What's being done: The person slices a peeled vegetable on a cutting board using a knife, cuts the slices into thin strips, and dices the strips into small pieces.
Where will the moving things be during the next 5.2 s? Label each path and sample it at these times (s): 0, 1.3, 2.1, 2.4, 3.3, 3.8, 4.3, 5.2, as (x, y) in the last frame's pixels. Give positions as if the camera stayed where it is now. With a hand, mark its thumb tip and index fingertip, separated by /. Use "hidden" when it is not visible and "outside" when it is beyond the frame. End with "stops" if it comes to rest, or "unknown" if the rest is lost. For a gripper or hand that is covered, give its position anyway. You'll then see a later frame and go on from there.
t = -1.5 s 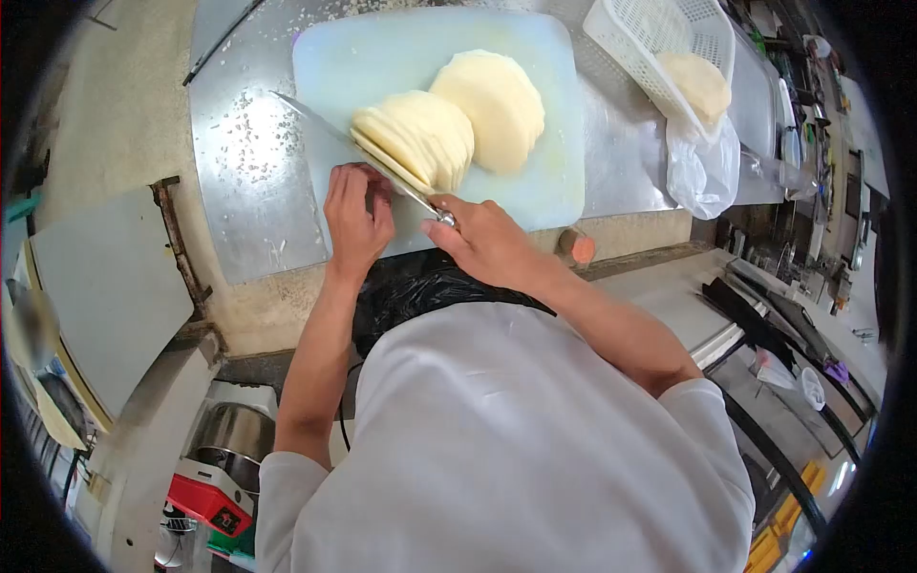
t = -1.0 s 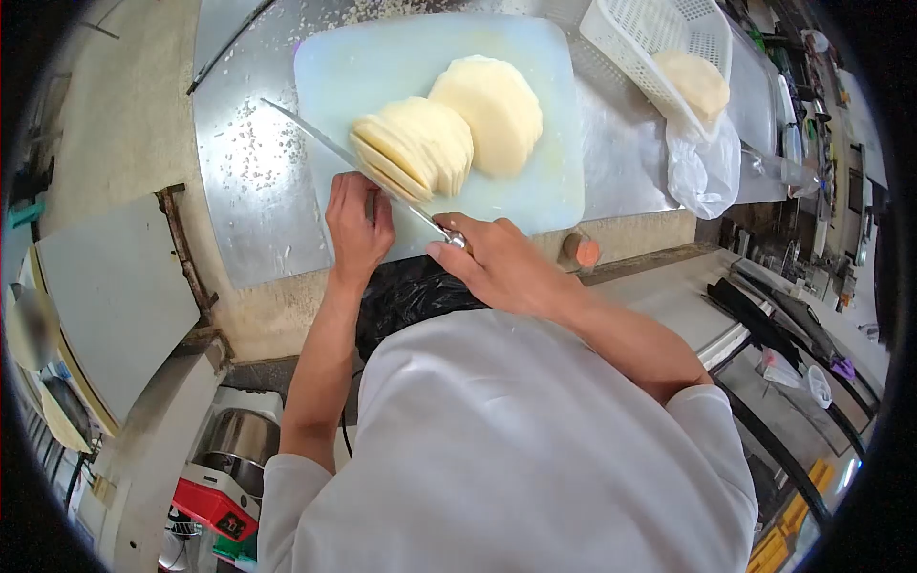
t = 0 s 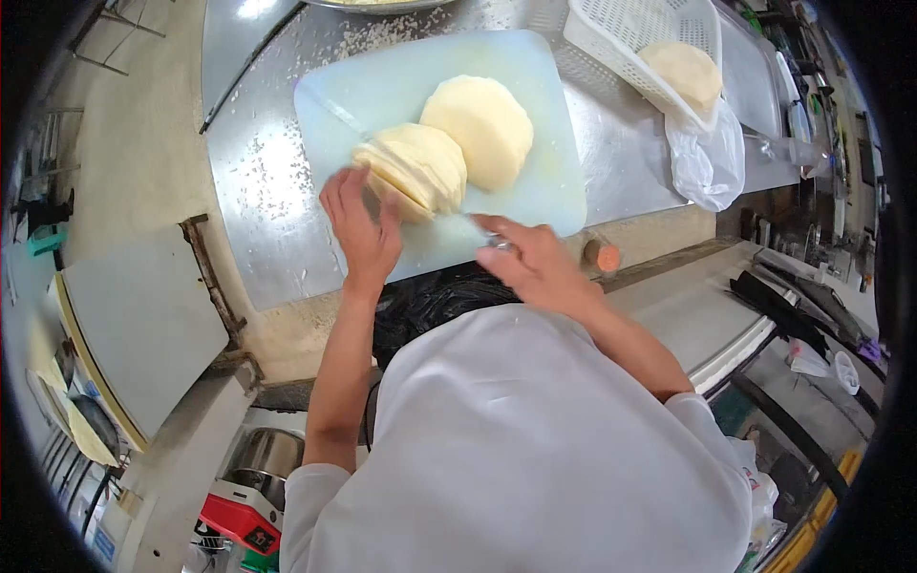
steel kitchen knife: (427, 186) (581, 137) (561, 120) (554, 113) (553, 125) (530, 131) (530, 124) (513, 110)
large stack of pale vegetable slices: (481, 129) (457, 146) (462, 148) (462, 148) (462, 148) (466, 155) (466, 156) (468, 163)
small stack of pale vegetable slices: (411, 169) (390, 180) (399, 197) (401, 196) (408, 194) (393, 187) stops
left hand: (390, 191)/(377, 168) (531, 145)/(524, 86) (364, 162)/(356, 135) (416, 200)/(363, 147) (435, 228)/(394, 156) (489, 136)/(497, 112) (491, 135)/(494, 107) (490, 132)/(486, 105)
right hand: (480, 252)/(475, 232) (600, 188)/(584, 204) (584, 179)/(574, 186) (572, 175)/(570, 174) (564, 178)/(564, 172) (562, 191)/(557, 182) (564, 184)/(556, 177) (548, 178)/(542, 176)

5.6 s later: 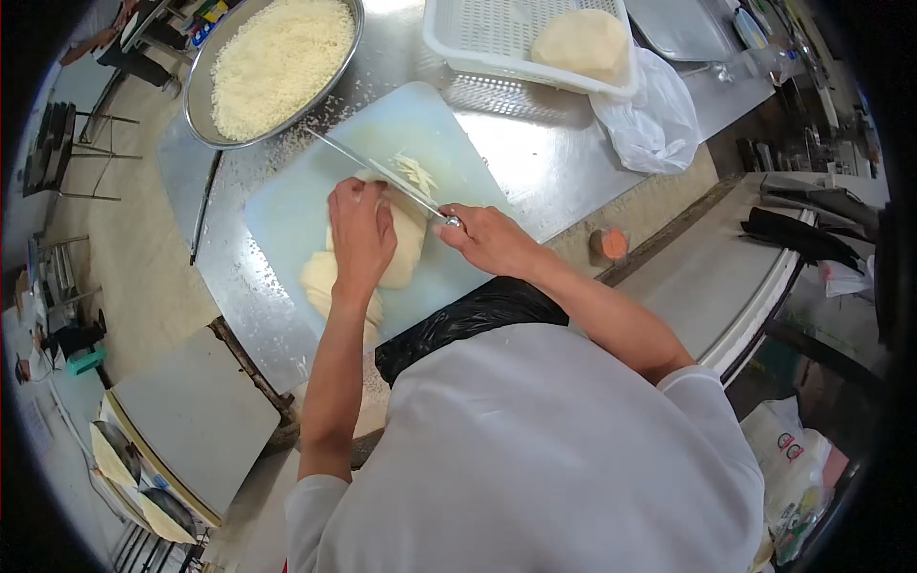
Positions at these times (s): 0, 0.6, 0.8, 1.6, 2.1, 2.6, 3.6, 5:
steel kitchen knife: (390, 182) (396, 188) (393, 184) (390, 187) (389, 174) (416, 188) (409, 197) (402, 210)
large stack of pale vegetable slices: (390, 239) (394, 240) (395, 239) (394, 243) (397, 243) (407, 252) stops
pile of thin vegetable strips: (414, 175) (414, 175) (414, 175) (414, 175) (414, 175) (432, 180) (417, 186) (429, 174)
left hand: (387, 212)/(382, 182) (383, 212)/(379, 182) (381, 210)/(376, 183) (380, 209)/(373, 187) (380, 213)/(373, 187) (410, 129)/(409, 108) (413, 221)/(400, 202) (426, 155)/(440, 150)
right hand: (438, 228)/(446, 213) (440, 232)/(450, 233) (440, 230)/(452, 236) (432, 229)/(452, 244) (437, 218)/(452, 238) (449, 236)/(464, 202) (453, 254)/(457, 205) (466, 263)/(460, 214)

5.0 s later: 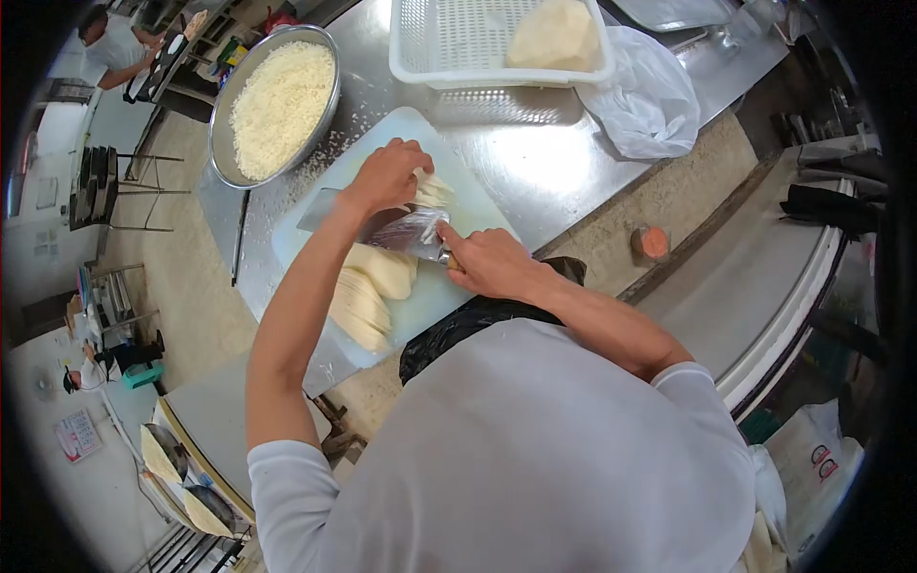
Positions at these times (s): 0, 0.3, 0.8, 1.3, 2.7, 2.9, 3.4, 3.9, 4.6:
steel kitchen knife: (390, 228) (396, 230) (410, 224) (394, 233) (368, 224) (363, 229) (367, 224) (362, 227) (361, 238)
large stack of pale vegetable slices: (384, 268) (384, 268) (372, 250) (379, 257) (374, 261) (376, 261) (367, 267) (376, 267) (375, 268)
left hand: (410, 175)/(423, 169) (414, 228)/(398, 219) (343, 246)/(339, 230) (376, 247)/(373, 222) (377, 245)/(369, 225) (376, 242)/(366, 225) (374, 251)/(366, 231) stops
right hand: (454, 271)/(445, 226) (445, 269)/(438, 226) (445, 273)/(449, 250) (439, 284)/(448, 261) (408, 263)/(423, 256) (404, 272)/(419, 266) (413, 263)/(425, 254) (408, 266)/(420, 258) (407, 281)/(422, 274)

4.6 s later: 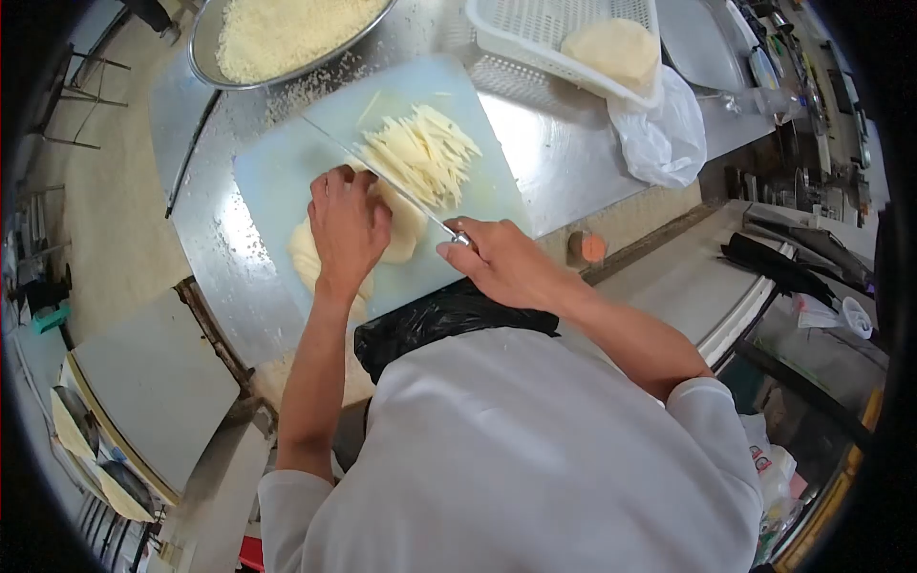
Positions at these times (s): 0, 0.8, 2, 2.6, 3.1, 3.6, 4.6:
steel kitchen knife: (390, 183) (379, 182) (378, 194) (373, 193) (374, 202) (371, 207) (366, 211)
large stack of pale vegetable slices: (396, 223) (385, 225) (382, 229) (382, 230) (381, 233) stops
left hand: (376, 206)/(371, 178) (367, 213)/(365, 184) (360, 214)/(359, 189) (359, 215)/(356, 192) (352, 220)/(354, 197) (351, 221)/(349, 198) (345, 224)/(342, 202)
right hand: (446, 248)/(454, 242) (434, 238)/(443, 233) (434, 258)/(449, 260) (428, 260)/(443, 259) (432, 265)/(446, 262) (430, 271)/(442, 270) (421, 279)/(439, 273)

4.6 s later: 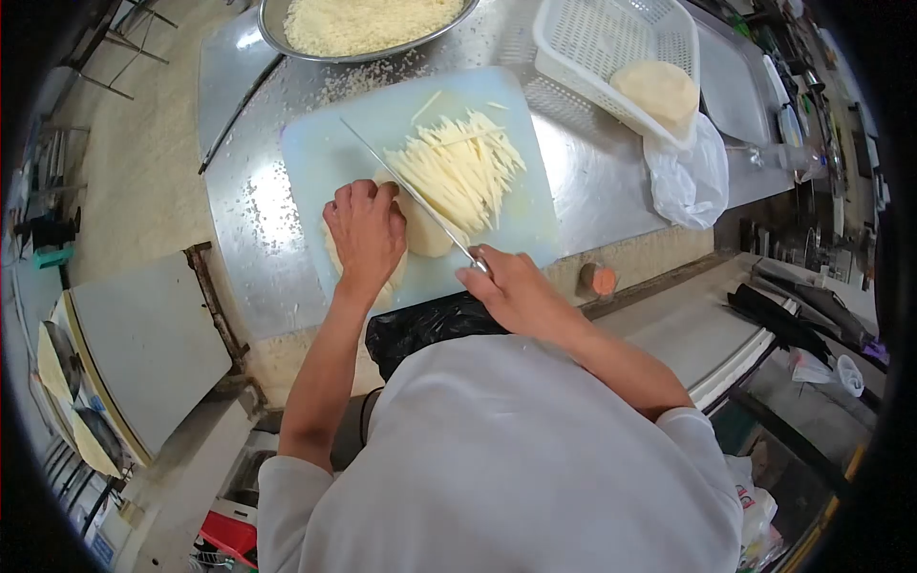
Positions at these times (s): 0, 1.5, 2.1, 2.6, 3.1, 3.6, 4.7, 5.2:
steel kitchen knife: (418, 199) (404, 203) (397, 204) (411, 190) (404, 188) (408, 193) (392, 188) (390, 187)
small stack of pale vegetable slices: (364, 259) (371, 252) (366, 253) (379, 249) (377, 238) (374, 236) (375, 245) (377, 243)
right hand: (462, 272)/(477, 271) (458, 276)/(463, 265) (452, 277)/(460, 274) (454, 254)/(465, 246) (449, 247)/(463, 251) (451, 259)/(468, 265) (434, 251)/(454, 258) (432, 254)/(446, 260)

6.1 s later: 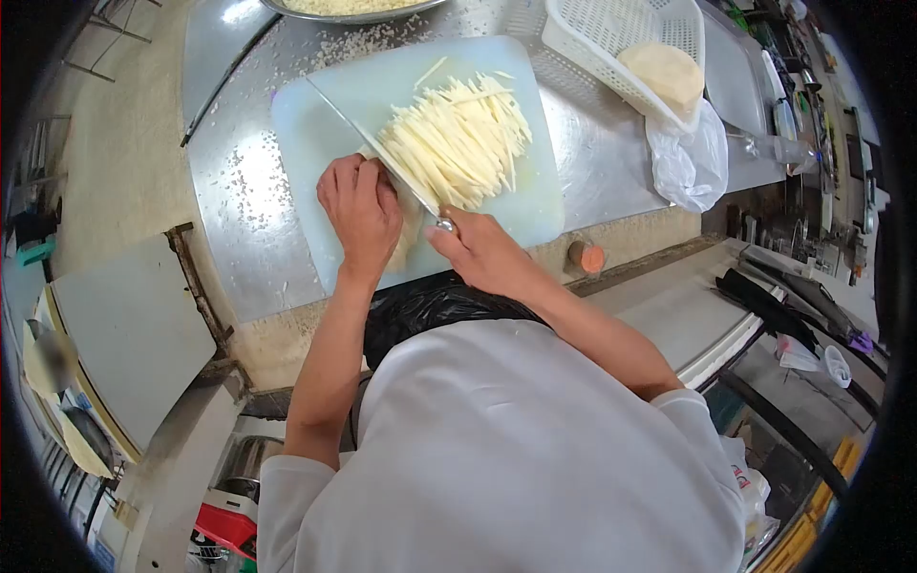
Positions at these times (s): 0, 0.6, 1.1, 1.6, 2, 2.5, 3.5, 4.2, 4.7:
left hand: (380, 188)/(379, 168) (377, 199)/(380, 175) (379, 195)/(379, 172) (376, 196)/(373, 172) (374, 196)/(371, 175) (363, 191)/(369, 164) (369, 189)/(364, 163) stops
right hand: (436, 238)/(451, 243) (430, 228)/(439, 223) (442, 254)/(448, 239) (420, 227)/(427, 220) (421, 235)/(428, 223) (436, 227)/(444, 236) (439, 248)/(450, 247) (436, 255)/(448, 248) (418, 235)/(429, 221)

